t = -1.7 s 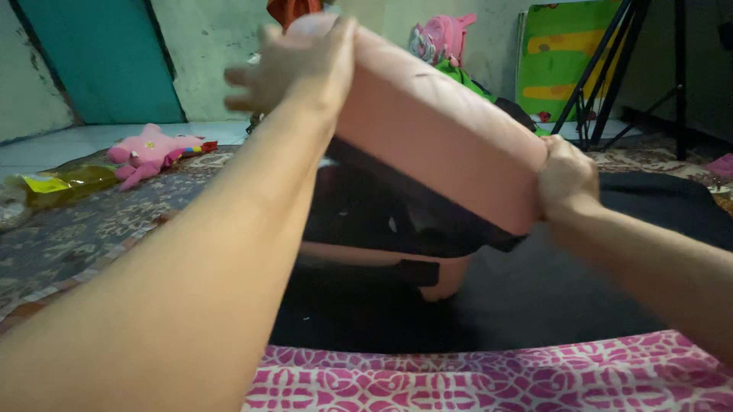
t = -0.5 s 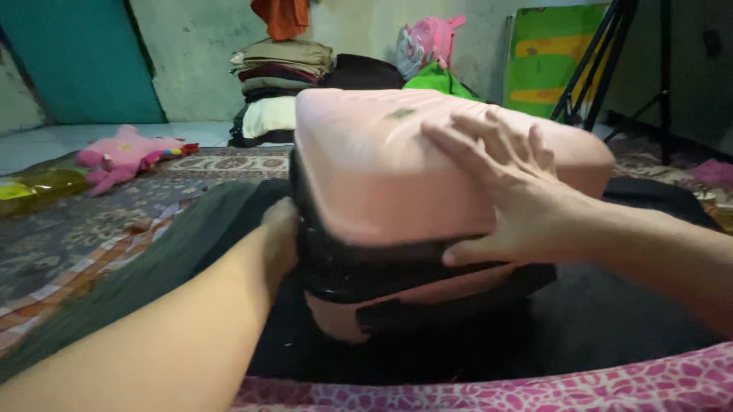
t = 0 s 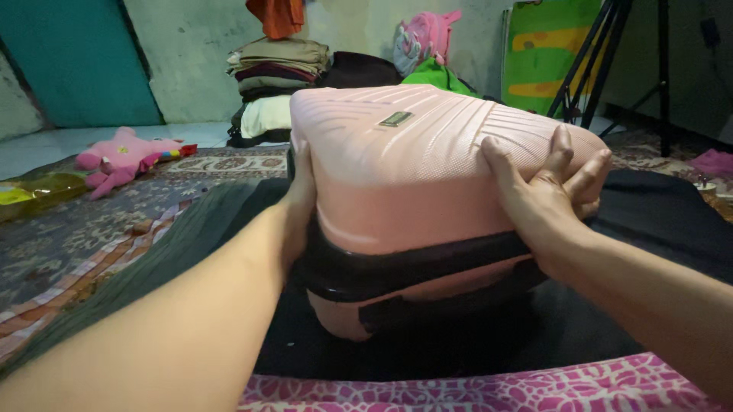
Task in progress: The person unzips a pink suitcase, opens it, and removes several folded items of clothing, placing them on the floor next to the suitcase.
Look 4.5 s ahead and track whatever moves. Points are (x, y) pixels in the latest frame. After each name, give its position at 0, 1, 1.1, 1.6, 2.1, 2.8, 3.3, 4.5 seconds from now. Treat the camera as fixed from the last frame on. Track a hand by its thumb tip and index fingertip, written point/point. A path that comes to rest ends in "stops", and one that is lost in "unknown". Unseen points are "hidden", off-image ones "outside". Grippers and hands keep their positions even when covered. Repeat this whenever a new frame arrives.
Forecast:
pink hard-shell suitcase: (429, 208) (428, 204) (426, 204) (431, 194) (425, 199) (426, 196) (432, 193) (436, 184)
left hand: (366, 143)/(313, 128) (413, 130)/(348, 122) (414, 129)/(347, 121) (401, 120)/(334, 120) (342, 114)/(310, 100) (295, 131)/(256, 117) (345, 130)/(299, 103) (387, 167)/(322, 126)
right hand: (489, 148)/(567, 127) (569, 121)/(584, 111) (571, 118)/(565, 112) (576, 107)/(551, 136) (473, 194)/(538, 134) (448, 241)/(525, 148) (464, 221)/(545, 149) (541, 202)/(597, 126)

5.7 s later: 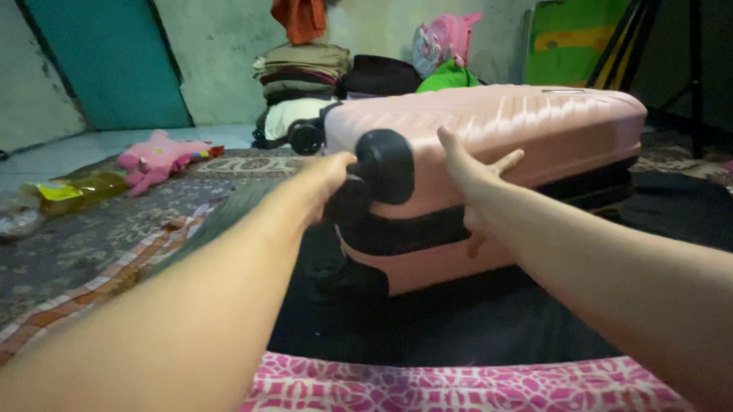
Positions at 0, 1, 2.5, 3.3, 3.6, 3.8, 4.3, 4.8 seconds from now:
pink hard-shell suitcase: (464, 183) (458, 187) (457, 207) (488, 202) (524, 202) (526, 200) (521, 200) (527, 202)
left hand: (354, 156)/(351, 173) (455, 204)/(465, 213) (369, 214)/(353, 221) (405, 228)/(400, 230) (480, 239)/(476, 249) (499, 242)/(495, 252) (474, 247)/(468, 252) (422, 243)/(417, 242)
right hand: (438, 125)/(525, 153) (522, 145)/(526, 172) (455, 202)/(485, 125) (515, 199)/(521, 130) (583, 196)/(576, 128) (595, 191)/(585, 124) (522, 207)/(509, 127) (530, 209)/(512, 130)

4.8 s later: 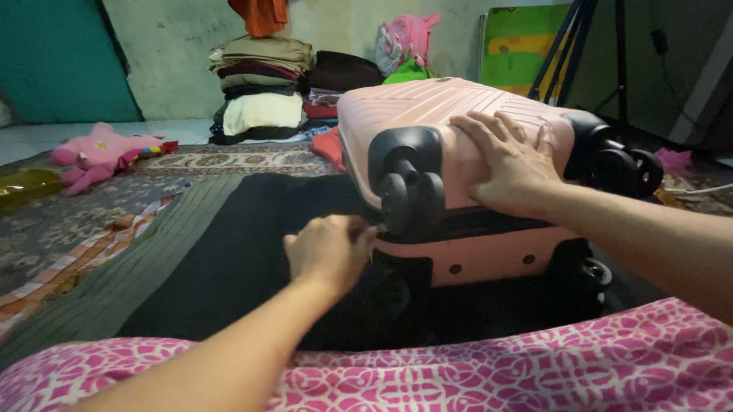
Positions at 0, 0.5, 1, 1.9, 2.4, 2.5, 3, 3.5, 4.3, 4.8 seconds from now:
pink hard-shell suitcase: (470, 189) (466, 183) (463, 182) (469, 181) (465, 181) (467, 177) (434, 173) (389, 184) (333, 219) (342, 206)
left hand: (371, 232)/(366, 232) (341, 200)/(337, 200) (343, 182)/(336, 186) (448, 181)/(393, 111) (420, 172)/(344, 111) (401, 174)/(330, 120) (347, 211)/(256, 142) (334, 159)/(195, 107) (221, 227)/(170, 275) (399, 224)/(345, 189)
right hand: (473, 196)/(456, 119) (470, 196)/(454, 119) (463, 196)/(451, 116) (593, 105)/(579, 159) (586, 46)/(590, 97) (584, 28)/(587, 76) (484, 18)/(498, 32) (294, 56)/(301, 31) (390, 167)/(383, 141) (555, 196)/(563, 171)

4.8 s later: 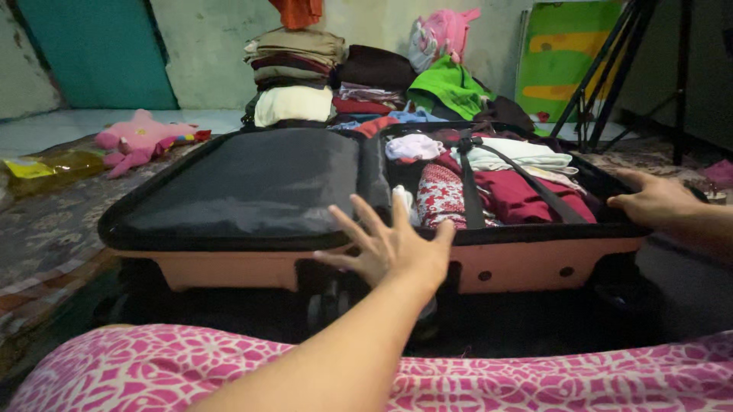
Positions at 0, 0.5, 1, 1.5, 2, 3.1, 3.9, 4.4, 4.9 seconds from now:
pink hard-shell suitcase: (384, 206) (388, 204) (390, 205) (388, 206) (392, 214) (384, 216) (422, 216) (441, 219) (424, 221)
left hand: (452, 227)/(394, 188) (442, 221)/(376, 200) (425, 224)/(370, 198) (373, 226)/(376, 224) (324, 230)/(328, 229) (357, 207)/(312, 240) (381, 224)/(346, 204) (359, 218)/(337, 189) (351, 217)/(309, 198)
right hand: (609, 203)/(618, 176) (635, 217)/(616, 179) (631, 229)/(621, 189) (622, 252)/(616, 208) (580, 291)/(612, 248) (567, 177)/(571, 177) (600, 205)/(602, 214) (601, 222)/(614, 243) (583, 175)/(595, 180)

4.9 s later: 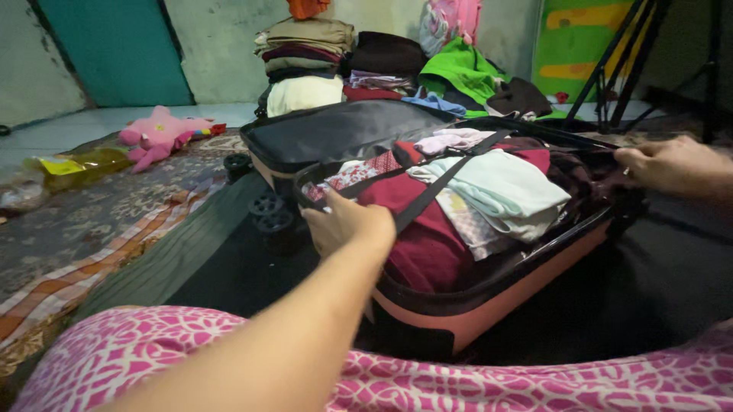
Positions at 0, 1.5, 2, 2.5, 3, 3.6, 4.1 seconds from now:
pink hard-shell suitcase: (441, 212) (462, 203) (472, 209) (473, 208) (480, 207) stops
left hand: (365, 209)/(323, 191) (356, 217)/(348, 193) (311, 217)/(317, 193) (330, 219)/(332, 207) (460, 134)/(453, 119) (451, 159)/(450, 141) (459, 165)/(462, 138)
right hand: (619, 159)/(633, 165) (667, 235)/(655, 233) (697, 324)/(681, 316) (692, 242)/(679, 233) (472, 173)/(476, 154) (478, 183)/(495, 153) (496, 143)/(496, 158)

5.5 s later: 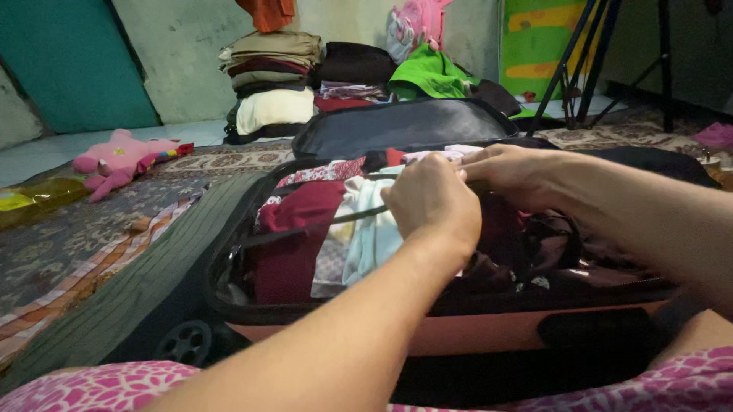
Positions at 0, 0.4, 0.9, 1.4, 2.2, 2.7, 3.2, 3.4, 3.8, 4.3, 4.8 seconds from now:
pale pink garment: (452, 153) (452, 153) (452, 153) (452, 153) (452, 153) (433, 152) (444, 88) (412, 98) (367, 218) (380, 205) (361, 192)
folded white clothes: (369, 229) (369, 229) (369, 229) (397, 205) (414, 211) (415, 211) (406, 215) (413, 220) (405, 265) (411, 261) (402, 248)
left hand: (458, 169)/(448, 176) (262, 111)/(246, 115) (347, 201)/(335, 200) (376, 205)/(390, 209) (397, 184)/(405, 200) (395, 208)/(390, 213) (389, 212)/(380, 215) (365, 158)/(332, 183) (339, 136)/(372, 167) (397, 203)/(367, 165) (378, 185)/(363, 129)
right hand: (449, 176)/(441, 185) (518, 156)/(499, 149) (486, 167)/(483, 143) (391, 283)/(375, 192) (446, 178)/(432, 168) (447, 163)/(449, 147) (475, 43)/(474, 51) (450, 14)/(434, 35) (442, 120)/(437, 137) (409, 190)/(434, 211) (397, 174)/(404, 135)

